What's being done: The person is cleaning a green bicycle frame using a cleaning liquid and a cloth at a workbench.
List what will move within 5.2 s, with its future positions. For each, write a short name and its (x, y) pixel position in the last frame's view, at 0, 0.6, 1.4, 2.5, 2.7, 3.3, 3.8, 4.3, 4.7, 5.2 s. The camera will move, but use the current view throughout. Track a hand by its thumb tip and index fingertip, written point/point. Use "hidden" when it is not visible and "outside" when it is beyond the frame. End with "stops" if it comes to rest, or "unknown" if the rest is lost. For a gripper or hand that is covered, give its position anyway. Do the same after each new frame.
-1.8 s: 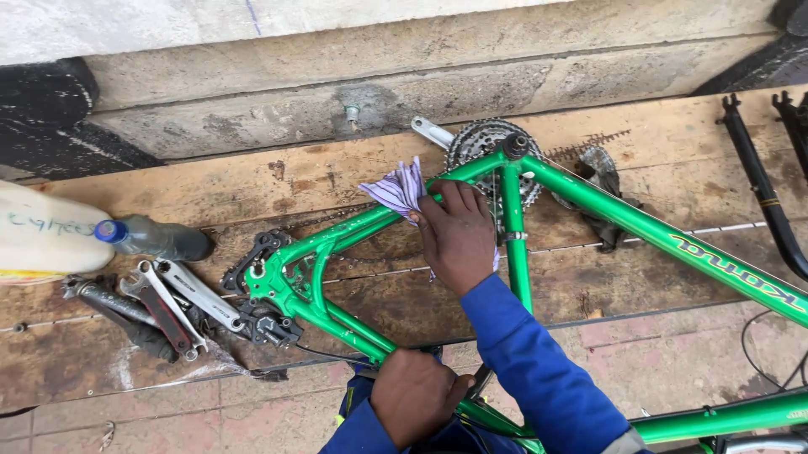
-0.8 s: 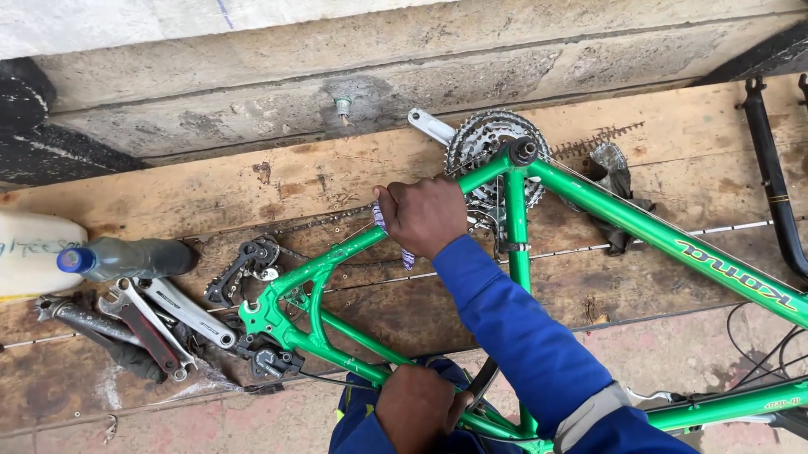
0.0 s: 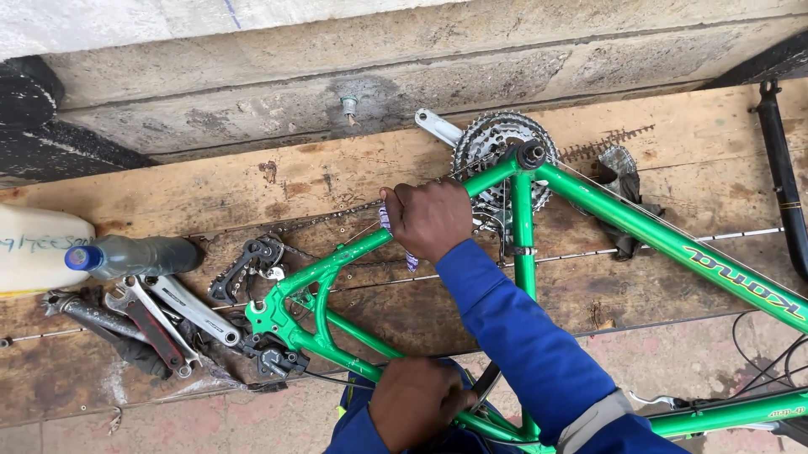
purple and white striped cloth: (390, 223) (394, 231) (399, 243) (341, 264) (340, 266) (317, 267) (334, 246) (396, 219) (480, 182) (503, 170)
green Kona bicycle frame: (524, 271) (510, 277) (485, 256) (465, 304) (465, 305) (450, 315) (490, 289) (533, 271) (537, 269) (536, 265)
black-handled screwdriver: hidden hidden hidden hidden hidden (204, 290) (327, 212) (430, 177) (594, 193) (618, 179)
left hand: (473, 391)/(443, 393) (401, 253)/(375, 186) (385, 277)/(360, 240) (198, 342)/(193, 335) (200, 338)/(192, 338) (209, 310)/(191, 302) (335, 249)/(333, 231) (391, 215)/(375, 206) (473, 187)/(467, 153) (500, 187)/(486, 163)
right hand: (386, 191)/(407, 209) (399, 198)/(414, 208) (395, 177)/(420, 203) (312, 215)/(338, 231) (313, 215)/(338, 231) (309, 221)/(317, 231) (363, 194)/(341, 211) (430, 171)/(409, 166) (621, 197)/(594, 184) (626, 176)/(619, 172)

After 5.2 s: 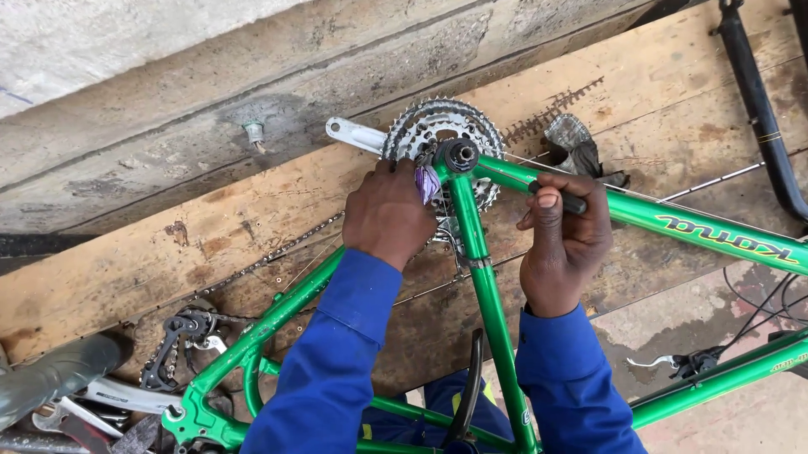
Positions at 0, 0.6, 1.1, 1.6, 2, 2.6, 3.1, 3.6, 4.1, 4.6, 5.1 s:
black-handled screwdriver: (545, 194) (544, 166) (533, 136) (523, 110) (518, 109) (516, 173) (504, 198) (487, 209) (490, 215) (502, 204) (516, 204)
right hand: (553, 191)/(547, 182) (556, 161)/(543, 160) (550, 123)/(539, 132) (531, 89)/(527, 105) (514, 88)/(513, 106) (513, 166)/(520, 167) (497, 196)/(499, 192) (480, 205)/(478, 202) (475, 210)/(475, 206) (495, 211)/(493, 207) (522, 206)/(523, 199)

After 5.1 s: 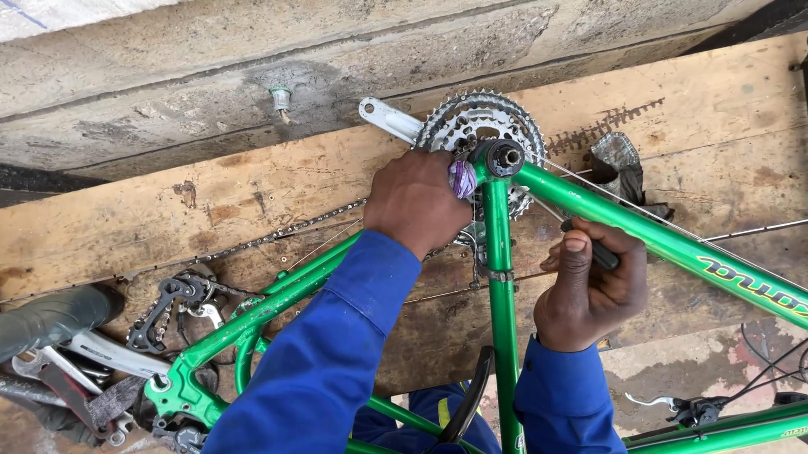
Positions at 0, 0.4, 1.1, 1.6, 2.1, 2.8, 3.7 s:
black-handled screwdriver: (572, 230) (569, 209) (557, 228) (534, 240) hidden hidden hidden
left hand: (458, 203)/(445, 177) (458, 203)/(445, 176) (463, 198)/(441, 177) (468, 198)/(447, 171) (465, 179)/(452, 159) (464, 161)/(442, 154) (472, 165)/(444, 153)
right hand: (580, 234)/(579, 224) (586, 218)/(582, 214) (539, 217)/(537, 214) (517, 236)/(513, 219) (464, 226)/(474, 213) (518, 271)/(522, 244) (499, 451)/outside

